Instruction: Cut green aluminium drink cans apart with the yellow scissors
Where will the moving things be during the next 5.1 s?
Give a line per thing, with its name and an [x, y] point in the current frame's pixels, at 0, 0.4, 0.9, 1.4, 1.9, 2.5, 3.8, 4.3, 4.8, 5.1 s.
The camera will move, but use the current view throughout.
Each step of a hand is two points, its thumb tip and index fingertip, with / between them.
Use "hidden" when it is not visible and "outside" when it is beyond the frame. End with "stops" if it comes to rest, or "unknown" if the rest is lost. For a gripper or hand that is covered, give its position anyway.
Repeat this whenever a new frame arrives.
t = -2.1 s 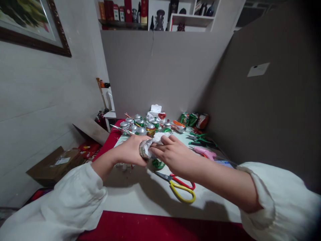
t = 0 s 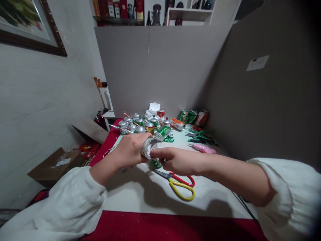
cut-open green aluminium can: [148, 148] [151, 142] [147, 137] [143, 129] [139, 131] [137, 141] [140, 145] [139, 136] stops
white tissue: [150, 147] [149, 143] [149, 138] [150, 128] [152, 122] [139, 141] [140, 147] [138, 138] stops
left hand: [148, 154]/[151, 141] [152, 146]/[150, 133] [150, 139]/[148, 128] [143, 135]/[140, 122] [138, 141]/[140, 128] [137, 152]/[139, 143] [137, 151]/[145, 141] [139, 145]/[145, 128] [138, 146]/[144, 130] [139, 147]/[144, 132]
right hand: [167, 166]/[145, 159] [162, 165]/[147, 154] [146, 146]/[151, 141] [151, 130]/[156, 128] [159, 127]/[155, 125] [149, 145]/[141, 143] [155, 158]/[137, 151] [151, 150]/[134, 139] [151, 146]/[136, 140] [155, 146]/[141, 138]

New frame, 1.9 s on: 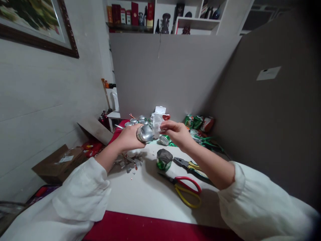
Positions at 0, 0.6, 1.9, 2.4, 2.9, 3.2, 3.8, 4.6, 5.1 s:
cut-open green aluminium can: [145, 134] [143, 144] [145, 147] [145, 139] [143, 139] [143, 140] [143, 141] [146, 140] [141, 131]
white tissue: [157, 127] [145, 144] [146, 150] [144, 141] [141, 139] [142, 140] [141, 142] [146, 145] [151, 131]
left hand: [143, 143]/[146, 131] [142, 154]/[145, 145] [142, 153]/[150, 144] [145, 147]/[151, 132] [144, 148]/[150, 133] [144, 149]/[150, 135] [142, 146]/[149, 135] [151, 141]/[152, 130] [144, 138]/[145, 123]
right hand: [164, 132]/[160, 130] [154, 148]/[146, 145] [159, 161]/[142, 153] [156, 153]/[140, 141] [156, 149]/[142, 142] [160, 150]/[147, 140] [159, 151]/[144, 147] [146, 148]/[144, 149] [154, 136]/[156, 134]

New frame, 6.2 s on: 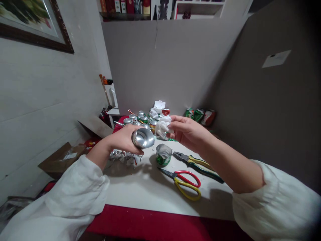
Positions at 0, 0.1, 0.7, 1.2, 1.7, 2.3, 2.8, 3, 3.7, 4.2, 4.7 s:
cut-open green aluminium can: [143, 138] [143, 139] [141, 145] [141, 141] [144, 144] [146, 140] [139, 127] [138, 125] [132, 119] [138, 126] [144, 130]
white tissue: [163, 129] [162, 129] [143, 141] [142, 141] [145, 147] [146, 145] [133, 148] [133, 148] [133, 148] [133, 148] hidden
scissors with yellow and red handles: [183, 181] [183, 181] [183, 181] [183, 181] [183, 181] [183, 181] [183, 181] [183, 181] [180, 179] [189, 177] [171, 141]
left hand: [142, 153]/[150, 137] [142, 153]/[149, 139] [143, 163]/[142, 150] [142, 156]/[142, 144] [143, 156]/[151, 142] [143, 147]/[150, 132] [136, 134]/[140, 117] [136, 131]/[138, 115] [138, 126]/[133, 110] [141, 135]/[138, 118] [147, 140]/[146, 125]
right hand: [165, 126]/[167, 123] [163, 128]/[165, 125] [148, 150]/[153, 153] [153, 147]/[153, 147] [168, 155]/[149, 155] [150, 151]/[143, 149] [159, 131]/[160, 132] [156, 138]/[156, 138] [186, 179]/[187, 180] [188, 183]/[190, 182] [164, 144]/[167, 143]

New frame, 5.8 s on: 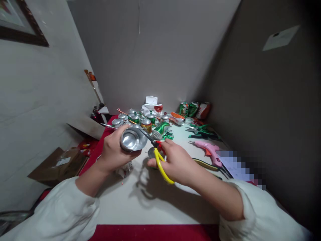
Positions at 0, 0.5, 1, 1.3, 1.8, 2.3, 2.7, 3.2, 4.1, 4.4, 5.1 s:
cut-open green aluminium can: [133, 139] [131, 138] [133, 140] [133, 140] [137, 144] [137, 144] [140, 147] [138, 147] [139, 152] [138, 153] [138, 160]
scissors with yellow and red handles: [158, 153] [159, 154] [159, 155] [160, 153] [161, 154] [161, 153] [161, 153] [161, 154] [162, 158] [163, 157] [165, 161]
left hand: [140, 147]/[134, 128] [140, 144]/[133, 126] [139, 147]/[133, 127] [140, 147]/[133, 128] [143, 153]/[137, 131] [143, 154]/[138, 132] [144, 157]/[144, 136] [143, 160]/[143, 139] [140, 167]/[145, 148] [138, 170]/[144, 150] [136, 178]/[145, 160]
right hand: [145, 160]/[160, 156] [144, 158]/[161, 157] [147, 157]/[162, 159] [150, 155]/[163, 159] [147, 160]/[157, 150] [149, 159]/[162, 156] [150, 159]/[157, 149] [148, 160]/[162, 157] [147, 165]/[162, 158] [149, 167]/[168, 161] [150, 174]/[163, 162]

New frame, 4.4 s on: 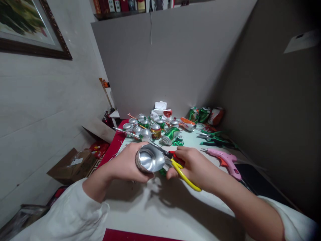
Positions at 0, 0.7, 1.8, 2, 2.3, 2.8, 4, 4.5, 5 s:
cut-open green aluminium can: [149, 159] [150, 166] [149, 147] [152, 151] [152, 151] [150, 151] [150, 157] [150, 151] [150, 155]
left hand: [150, 177]/[156, 156] [148, 184]/[157, 166] [157, 160]/[152, 136] [158, 164]/[154, 143] [155, 165]/[153, 141] [154, 166]/[154, 144] [151, 172]/[154, 157] [151, 167]/[153, 130] [155, 167]/[154, 146]
right hand: [161, 174]/[180, 169] [163, 182]/[175, 170] [162, 162]/[174, 165] [161, 166]/[170, 158] [161, 166]/[173, 162] [160, 168]/[173, 160] [162, 175]/[176, 166] [160, 168]/[180, 168] [158, 171]/[168, 161]

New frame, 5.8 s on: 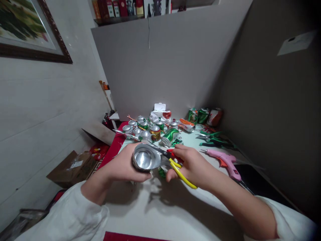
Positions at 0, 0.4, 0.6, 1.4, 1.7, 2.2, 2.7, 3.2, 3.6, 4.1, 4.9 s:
cut-open green aluminium can: [146, 159] [147, 161] [146, 161] [146, 149] [149, 154] [148, 153] [149, 156] [147, 148] [148, 148] [149, 155] [147, 149]
left hand: [151, 175]/[153, 159] [151, 179]/[158, 158] [148, 181]/[153, 165] [154, 161]/[148, 136] [155, 166]/[153, 148] [154, 167]/[151, 153] [155, 171]/[154, 156] [155, 166]/[146, 125] [156, 162]/[146, 131] [155, 168]/[153, 156] [155, 164]/[151, 142]
right hand: [160, 178]/[174, 167] [160, 180]/[173, 167] [160, 180]/[174, 169] [156, 167]/[173, 167] [156, 172]/[167, 160] [159, 171]/[175, 168] [158, 174]/[173, 167] [158, 166]/[177, 167] [157, 165]/[175, 168] [157, 172]/[167, 159] [155, 168]/[169, 169]

